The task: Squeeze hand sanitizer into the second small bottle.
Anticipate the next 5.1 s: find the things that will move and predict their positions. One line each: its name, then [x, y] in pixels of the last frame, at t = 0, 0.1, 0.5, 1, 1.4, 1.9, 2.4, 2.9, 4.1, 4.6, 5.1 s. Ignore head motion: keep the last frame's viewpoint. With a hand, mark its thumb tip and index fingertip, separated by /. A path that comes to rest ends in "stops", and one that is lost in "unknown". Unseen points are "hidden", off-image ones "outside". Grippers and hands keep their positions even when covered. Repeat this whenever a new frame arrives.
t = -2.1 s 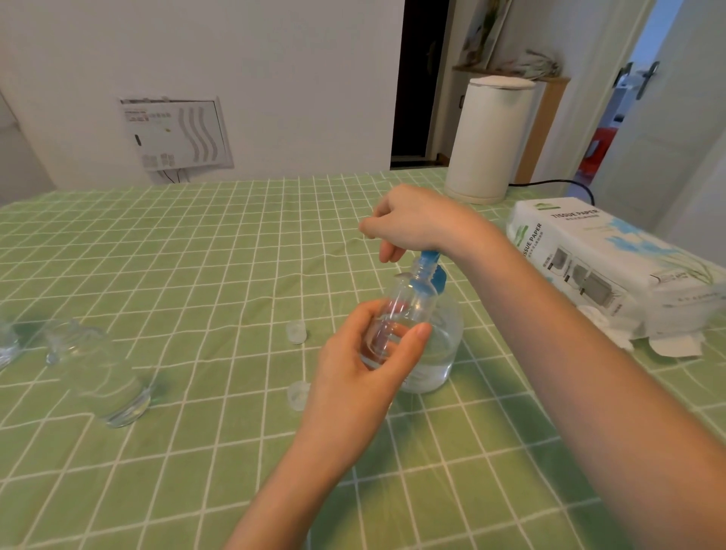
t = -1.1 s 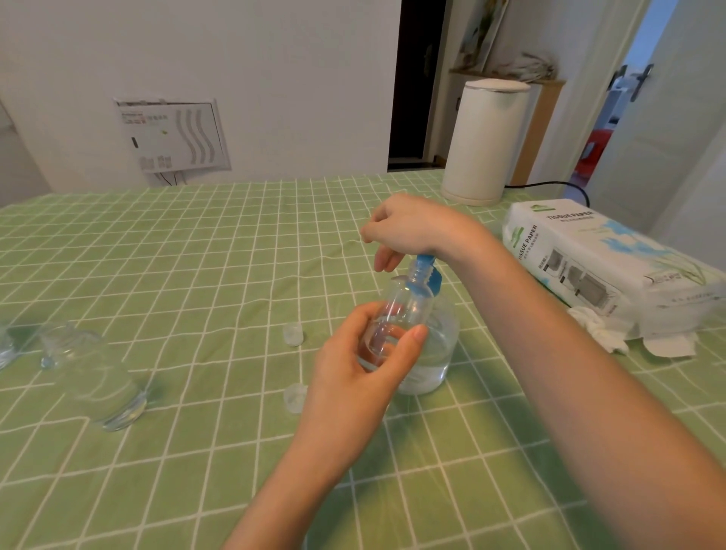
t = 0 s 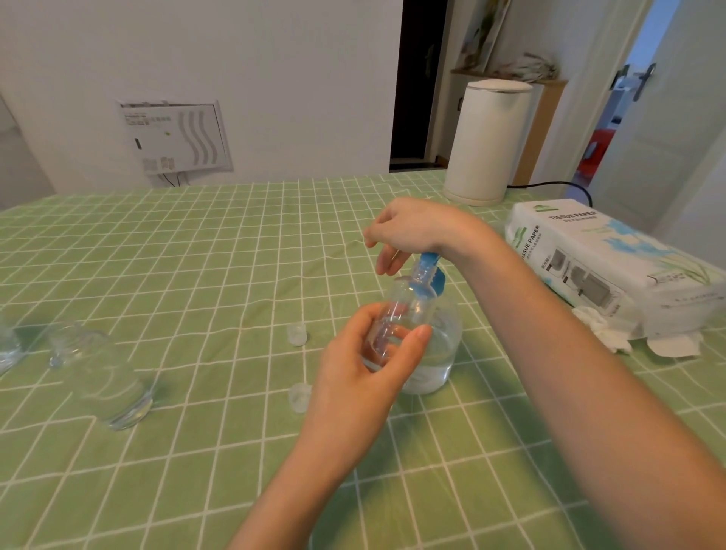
right hand: [369, 236]/[368, 250] [370, 242]/[369, 254] [367, 231]/[372, 243] [368, 240]/[368, 255] [370, 232]/[372, 247] [369, 234]/[372, 248] [368, 241]/[369, 256] [361, 217]/[368, 235] [373, 247]/[364, 267] [370, 234]/[367, 255] [374, 239]/[370, 262]

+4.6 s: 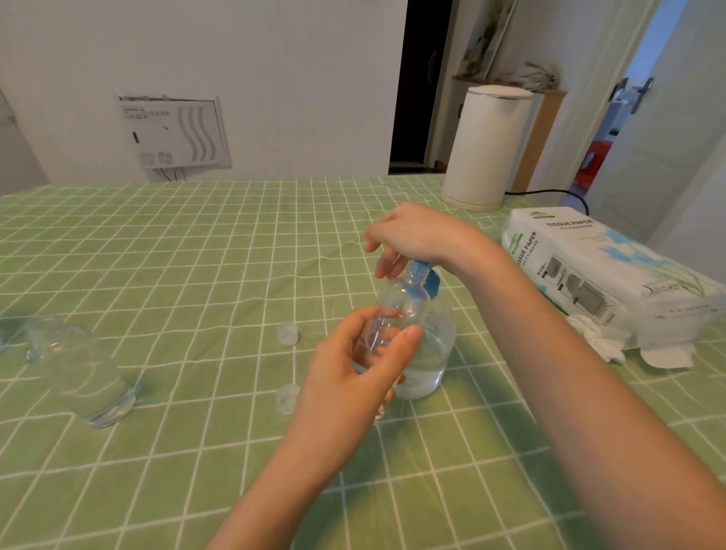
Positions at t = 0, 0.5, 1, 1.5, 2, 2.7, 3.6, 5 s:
right hand: [366, 234]/[361, 255] [370, 239]/[364, 263] [370, 249]/[364, 268] [364, 236]/[363, 259] [366, 248]/[362, 264] [366, 243]/[361, 264] stops

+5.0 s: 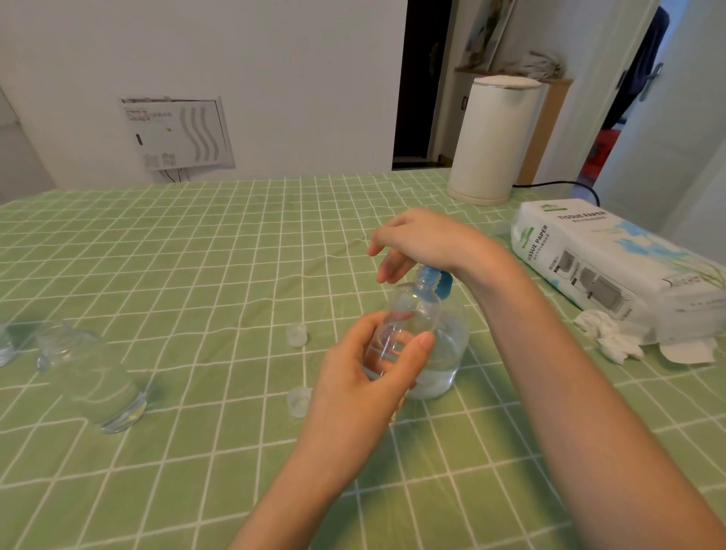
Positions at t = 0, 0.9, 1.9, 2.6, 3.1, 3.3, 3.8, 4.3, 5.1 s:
left hand: [438, 340]/[430, 312] [439, 340]/[438, 322] [438, 339]/[438, 318] [439, 338]/[439, 323] [440, 335]/[440, 319] [442, 335]/[442, 319] [439, 341]/[439, 326] [439, 335]/[437, 315] [450, 339]/[434, 307]
right hand: [371, 239]/[367, 257] [373, 246]/[366, 258] [373, 244]/[371, 256] [374, 246]/[369, 260] [371, 235]/[373, 250] [374, 241]/[372, 252] [374, 245]/[368, 258] [376, 229]/[380, 241] [368, 212]/[380, 231]

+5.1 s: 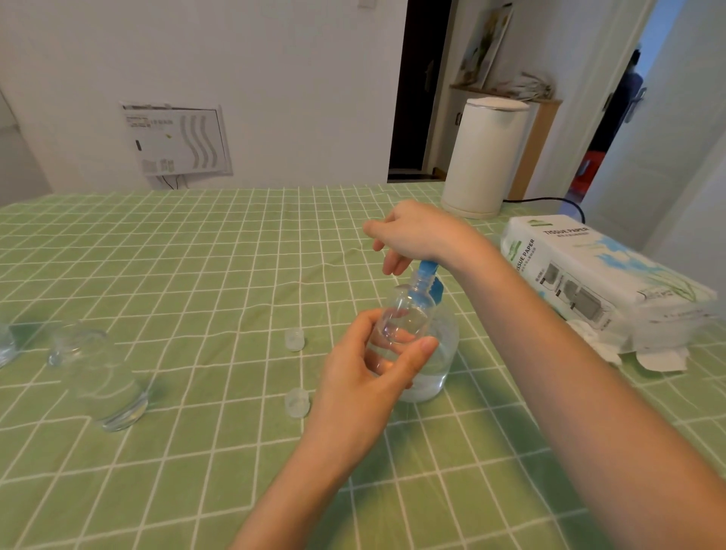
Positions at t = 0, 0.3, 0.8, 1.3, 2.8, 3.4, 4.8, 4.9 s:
left hand: [440, 342]/[426, 313] [437, 344]/[425, 327] [436, 336]/[426, 318] [434, 342]/[427, 325] [436, 335]/[431, 322] [435, 342]/[427, 328] [438, 338]/[429, 317] [438, 337]/[431, 320]
right hand: [366, 223]/[377, 242] [369, 240]/[376, 257] [371, 231]/[379, 246] [371, 241]/[377, 254] [370, 235]/[372, 244] [371, 246]/[374, 256] [367, 236]/[371, 246] [368, 238]/[372, 248]

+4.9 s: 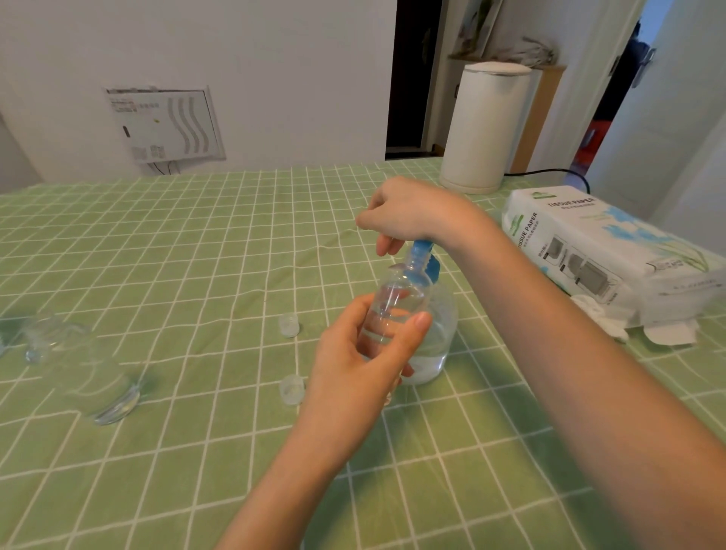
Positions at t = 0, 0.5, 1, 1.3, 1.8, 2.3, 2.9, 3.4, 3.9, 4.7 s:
left hand: [433, 319]/[427, 301] [430, 323]/[424, 313] [433, 322]/[425, 312] [431, 326]/[421, 314] [433, 321]/[424, 304] [429, 326]/[421, 314] [431, 322]/[422, 313] [432, 321]/[425, 304] [430, 323]/[420, 316] [431, 324]/[421, 317]

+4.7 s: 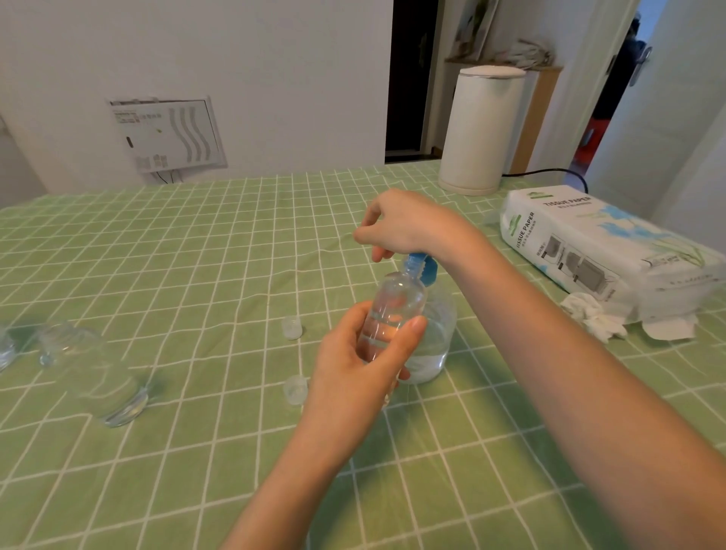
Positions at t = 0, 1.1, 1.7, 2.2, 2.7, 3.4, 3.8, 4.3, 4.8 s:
right hand: [355, 230]/[362, 239] [356, 230]/[360, 244] [357, 220]/[362, 229] [357, 226]/[363, 236] [356, 219]/[360, 231] [357, 212]/[357, 223] [356, 227]/[360, 239] [353, 209]/[350, 216] [354, 225]/[354, 229]

